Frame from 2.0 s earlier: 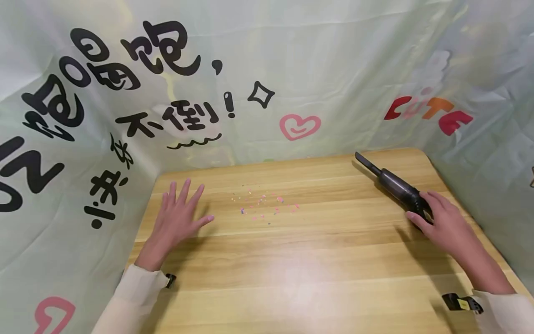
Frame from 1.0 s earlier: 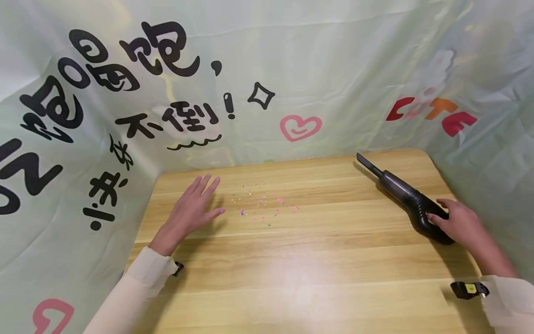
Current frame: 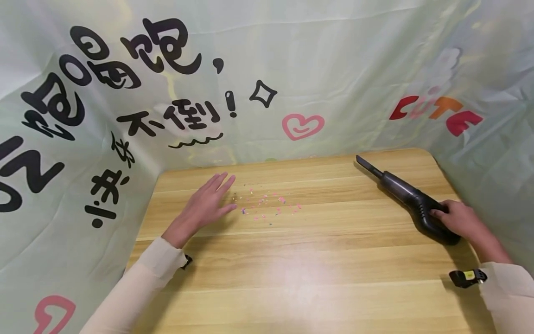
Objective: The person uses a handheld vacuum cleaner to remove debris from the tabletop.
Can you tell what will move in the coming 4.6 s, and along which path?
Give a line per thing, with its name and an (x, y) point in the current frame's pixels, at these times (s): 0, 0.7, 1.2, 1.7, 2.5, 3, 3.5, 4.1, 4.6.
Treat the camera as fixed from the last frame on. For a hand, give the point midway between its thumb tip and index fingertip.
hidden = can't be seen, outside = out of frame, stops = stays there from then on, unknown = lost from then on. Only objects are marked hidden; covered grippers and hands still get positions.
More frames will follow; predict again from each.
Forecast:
black handheld vacuum cleaner: (408, 194) (406, 192) (406, 191) (405, 189) (396, 191) (387, 195) (380, 200) (372, 203) (364, 208)
left hand: (239, 192) (252, 193) (263, 195) (270, 196) (287, 198) (299, 197) (306, 195) (314, 192) (319, 195)
right hand: (443, 212) (438, 214) (437, 215) (436, 212) (430, 205) (425, 204) (420, 209) (410, 212) (400, 213)

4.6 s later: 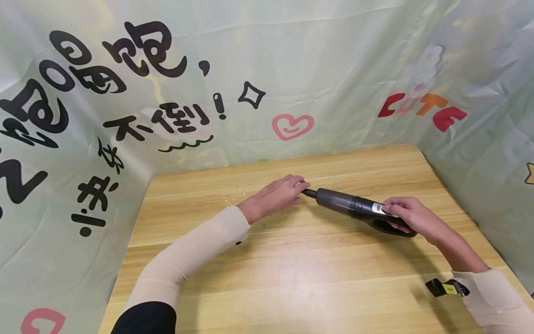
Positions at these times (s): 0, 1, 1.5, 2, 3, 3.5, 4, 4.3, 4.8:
black handheld vacuum cleaner: (355, 206) (349, 208) (350, 207) (353, 203) (353, 193) (351, 189) (348, 187) stops
left hand: (310, 194) (303, 201) (303, 205) (312, 203) stops
right hand: (389, 210) (382, 212) (381, 209) (382, 200) (378, 186) (375, 181) (371, 177) (374, 178) (372, 173)

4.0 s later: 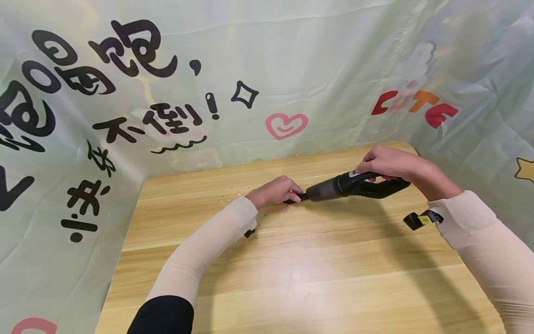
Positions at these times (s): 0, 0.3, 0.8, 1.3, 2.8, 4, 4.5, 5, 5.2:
black handheld vacuum cleaner: (343, 185) (342, 185) (342, 183) (343, 182) (339, 181) (334, 182) (333, 181) (329, 181) (327, 180)
left hand: (308, 199) (308, 199) (308, 198) (310, 199) (305, 193) (300, 190) (299, 187) (295, 187) (294, 188)
right hand: (365, 175) (368, 175) (366, 171) (370, 170) (361, 174) (356, 176) (355, 177) (352, 176) (350, 176)

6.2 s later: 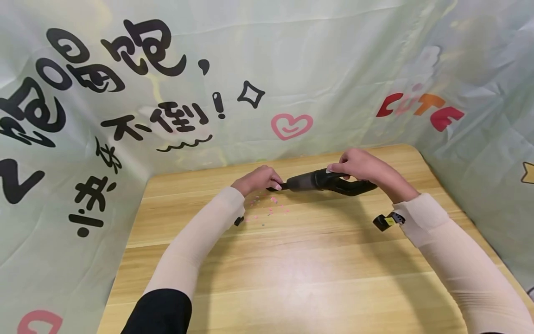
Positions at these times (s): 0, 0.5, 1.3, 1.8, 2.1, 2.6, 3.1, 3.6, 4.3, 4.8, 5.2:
black handheld vacuum cleaner: (320, 179) (313, 176) (308, 176) (305, 175) (303, 175) (299, 175) (297, 173) (294, 172) (290, 174) (287, 174) (285, 174)
left hand: (287, 188) (279, 189) (275, 189) (275, 186) (272, 185) (271, 185) (270, 184) (267, 181) (262, 183) (258, 182) (256, 182)
right hand: (341, 173) (335, 168) (330, 169) (327, 168) (325, 168) (321, 169) (317, 166) (314, 166) (310, 171) (306, 170) (303, 170)

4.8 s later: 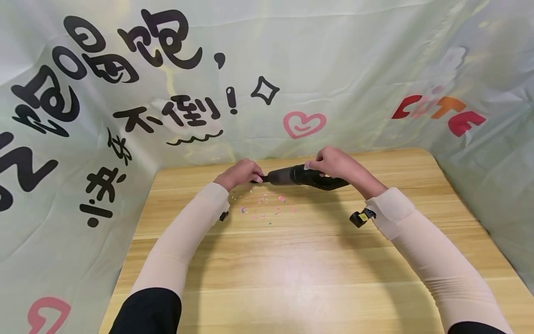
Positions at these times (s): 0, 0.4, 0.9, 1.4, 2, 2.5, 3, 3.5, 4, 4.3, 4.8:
black handheld vacuum cleaner: (298, 173) (295, 173) (291, 174) (288, 175) (283, 176) (281, 177) (280, 179) (279, 180) (278, 179) (274, 177) (275, 172)
left hand: (267, 181) (265, 180) (261, 181) (257, 182) (252, 186) (251, 188) (249, 190) stops
right hand: (319, 171) (315, 170) (312, 170) (308, 170) (302, 171) (299, 173) (299, 173) (298, 174) (297, 171) (293, 165) (293, 161)

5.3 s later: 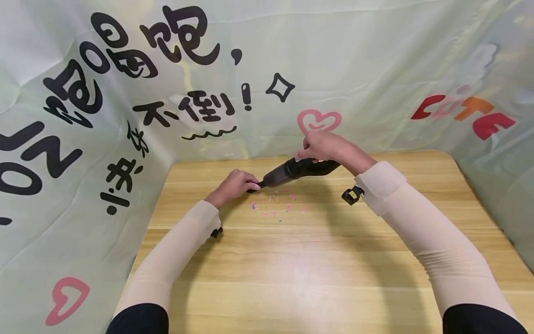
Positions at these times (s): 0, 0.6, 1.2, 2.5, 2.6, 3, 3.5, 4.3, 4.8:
black handheld vacuum cleaner: (291, 169) (291, 163) (292, 159) (301, 153) (303, 153) (308, 153) (316, 156) (327, 161) (331, 163)
left hand: (265, 188) (268, 183) (271, 178) (279, 173) (281, 172) (284, 173) (289, 175) (297, 181) (301, 185)
right hand: (310, 157) (307, 153) (307, 149) (318, 140) (319, 139) (325, 142) (334, 143) (347, 148) (351, 152)

